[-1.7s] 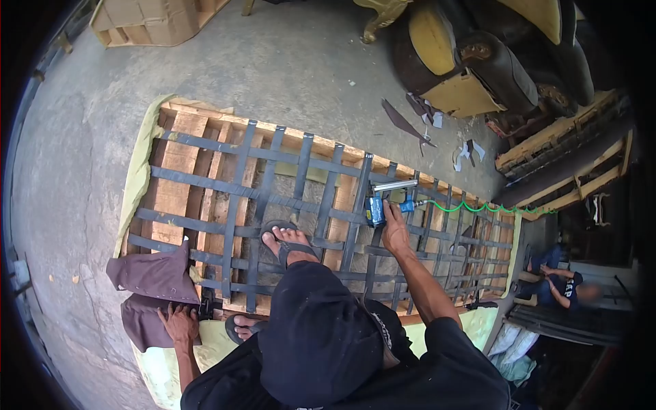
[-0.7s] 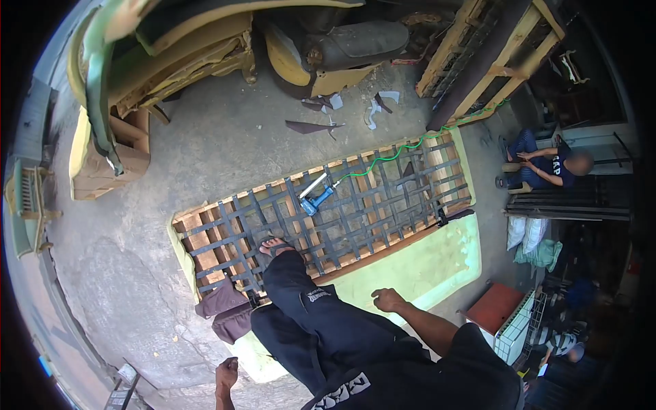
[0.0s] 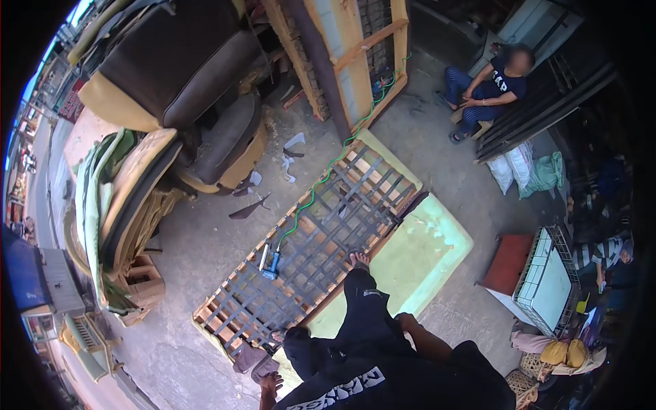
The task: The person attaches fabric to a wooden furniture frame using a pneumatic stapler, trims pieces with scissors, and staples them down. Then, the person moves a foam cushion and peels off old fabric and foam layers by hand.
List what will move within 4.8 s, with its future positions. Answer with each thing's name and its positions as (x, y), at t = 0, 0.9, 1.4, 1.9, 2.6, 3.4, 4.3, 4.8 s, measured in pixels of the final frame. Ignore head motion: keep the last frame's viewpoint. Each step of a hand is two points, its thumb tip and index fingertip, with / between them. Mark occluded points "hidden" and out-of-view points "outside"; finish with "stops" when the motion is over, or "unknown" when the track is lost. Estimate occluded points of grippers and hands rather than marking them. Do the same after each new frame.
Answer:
orange-handled scissors: hidden hidden hidden (406, 154) (389, 156) (413, 139) (264, 372) (307, 359)
left hand: (273, 371)/(278, 372) (327, 248)/(332, 251) (320, 109)/(320, 117) (416, 157)/(413, 158) unknown
right hand: (392, 326)/(393, 322) (432, 171)/(428, 169) (457, 133)/(453, 134) (414, 151)/(413, 152) (394, 158)/(391, 158) (415, 131)/(408, 133) (265, 369)/(265, 359) (305, 355)/(310, 346)

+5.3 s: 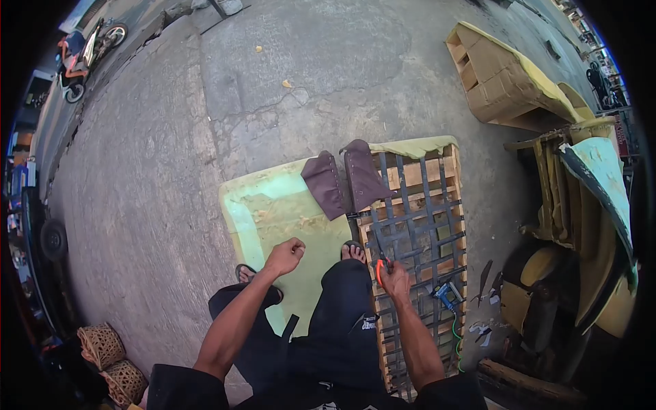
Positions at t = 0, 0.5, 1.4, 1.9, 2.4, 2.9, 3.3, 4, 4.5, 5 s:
orange-handled scissors: (382, 264) (365, 231) (361, 232) (354, 242) (355, 243) (357, 220) (358, 201) (351, 195) (355, 187) (353, 188)
left hand: (300, 248)/(301, 246) (369, 202)/(376, 203) (378, 197)/(377, 192) (369, 210)/(368, 207) (368, 210)/(367, 203) (368, 207)/(368, 202) (370, 205)/(368, 201) (377, 205)/(377, 198) (387, 200)/(385, 196) (386, 204)/(384, 198)
right hand: (381, 268)/(392, 268) (362, 239)/(373, 236) (359, 237)/(369, 234) (356, 235)/(366, 230) (353, 236)/(364, 226) (353, 231)/(362, 222) (352, 224)/(362, 213) (352, 195)/(362, 194) stops

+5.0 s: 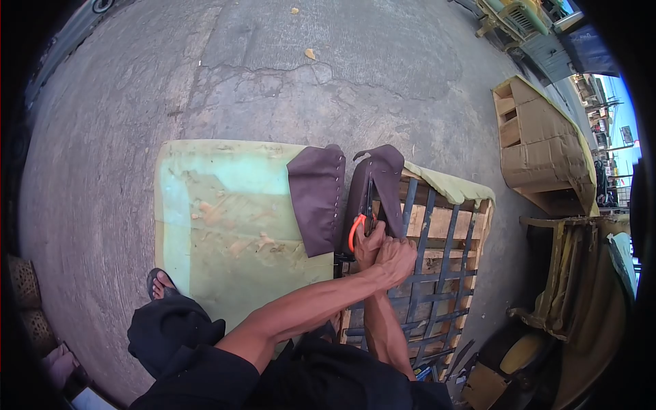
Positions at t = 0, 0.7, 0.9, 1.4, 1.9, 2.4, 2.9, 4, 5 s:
orange-handled scissors: (364, 217) (369, 192) (366, 205) (378, 326) (386, 306) (405, 269) (416, 252) stops
purple fabric piece: (387, 189) (391, 186) (386, 191) (375, 221) (417, 371) (385, 46) stops
left hand: (405, 257)/(405, 248) (412, 264)/(409, 265) (407, 266)/(406, 263) (396, 209)/(399, 197) (420, 337)/(406, 338) (339, 199)/(337, 186) (354, 267)/(353, 262) (383, 249)/(391, 226) (390, 249)/(398, 226)
right hand: (358, 221)/(372, 228) (365, 193)/(381, 200) (361, 205)/(369, 216) (372, 327)/(379, 330) (368, 329)/(373, 332) (404, 281)/(414, 273) (416, 264)/(424, 255) (422, 262)/(427, 254) (422, 264)/(424, 255)

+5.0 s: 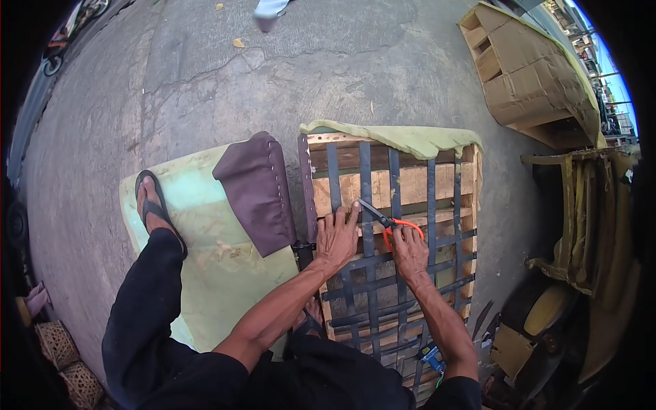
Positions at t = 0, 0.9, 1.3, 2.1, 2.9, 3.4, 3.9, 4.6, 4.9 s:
orange-handled scissors: (390, 222) (367, 232) (350, 223) (342, 229) (346, 224) (345, 217) (340, 233) (334, 212) (330, 212)
left hand: (354, 230)/(356, 202) (323, 219)/(323, 207) (296, 219)/(296, 218) (293, 216)/(296, 215) (298, 212)/(305, 204) (306, 235)/(306, 234) (273, 225)/(279, 215) (246, 230)/(236, 224) (255, 228)/(244, 225)
right hand: (397, 239)/(398, 229) (375, 247)/(383, 234) (358, 237)/(362, 224) (347, 238)/(356, 229) (352, 234)/(364, 226) (358, 229)/(362, 219) (351, 244)/(355, 228) (346, 224)/(345, 206) (348, 225)/(345, 206)

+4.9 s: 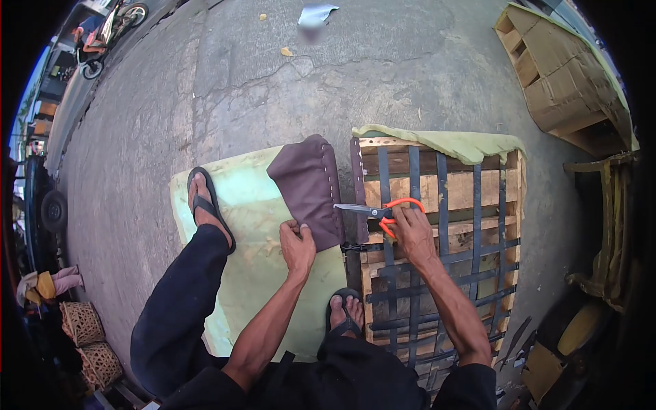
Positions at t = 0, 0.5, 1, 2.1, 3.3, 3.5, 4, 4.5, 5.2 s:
orange-handled scissors: (379, 213) (358, 269) (348, 277) (349, 275) (350, 272) (351, 273) (350, 269) (354, 272) (351, 267)
left hand: (305, 226)/(295, 223) (323, 229)/(310, 224) (336, 216)/(324, 209) (327, 237)/(319, 242) (325, 238)/(315, 240) (325, 236)/(313, 240) (326, 237)/(316, 241) (321, 226)/(322, 232) (325, 231)/(325, 239)
right hand: (396, 227)/(394, 208) (357, 284)/(373, 267) (340, 290)/(360, 283) (351, 271)/(344, 290) (353, 268)/(344, 288) (355, 270)/(344, 289) (352, 265)/(345, 284) (361, 268)/(346, 288) (357, 259)/(341, 278)

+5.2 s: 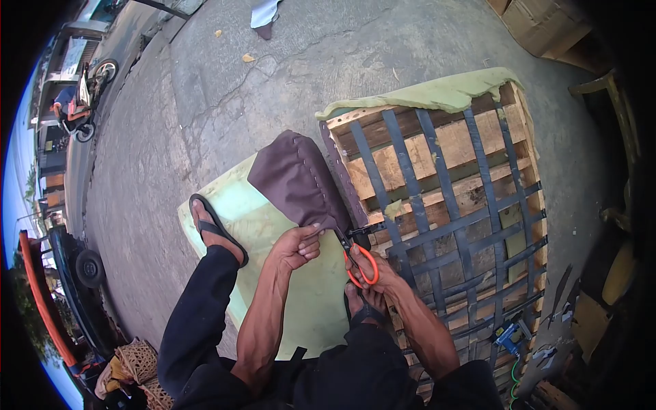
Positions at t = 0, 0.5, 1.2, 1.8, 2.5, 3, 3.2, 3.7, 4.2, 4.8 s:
orange-handled scissors: (353, 254) (352, 251) (350, 245) (349, 241) (344, 233) (344, 237) (345, 237) (344, 240) (337, 228) (341, 231)
left hand: (317, 224)/(318, 232) (315, 225)/(316, 237) (315, 226)/(316, 239) (314, 227)/(313, 242) (308, 225)/(306, 242) (309, 227)/(308, 245) (305, 226)/(304, 244) (290, 213)/(287, 231) (298, 222)/(296, 241) (287, 218)/(286, 239)
right hand: (356, 245)/(346, 268) (353, 249)/(347, 269) (350, 242)/(344, 263) (349, 239)/(345, 260) (346, 236)/(342, 255) (342, 237)/(340, 256) (343, 235)/(341, 255) (343, 240)/(340, 260) (335, 226)/(333, 246) (341, 228)/(338, 250)

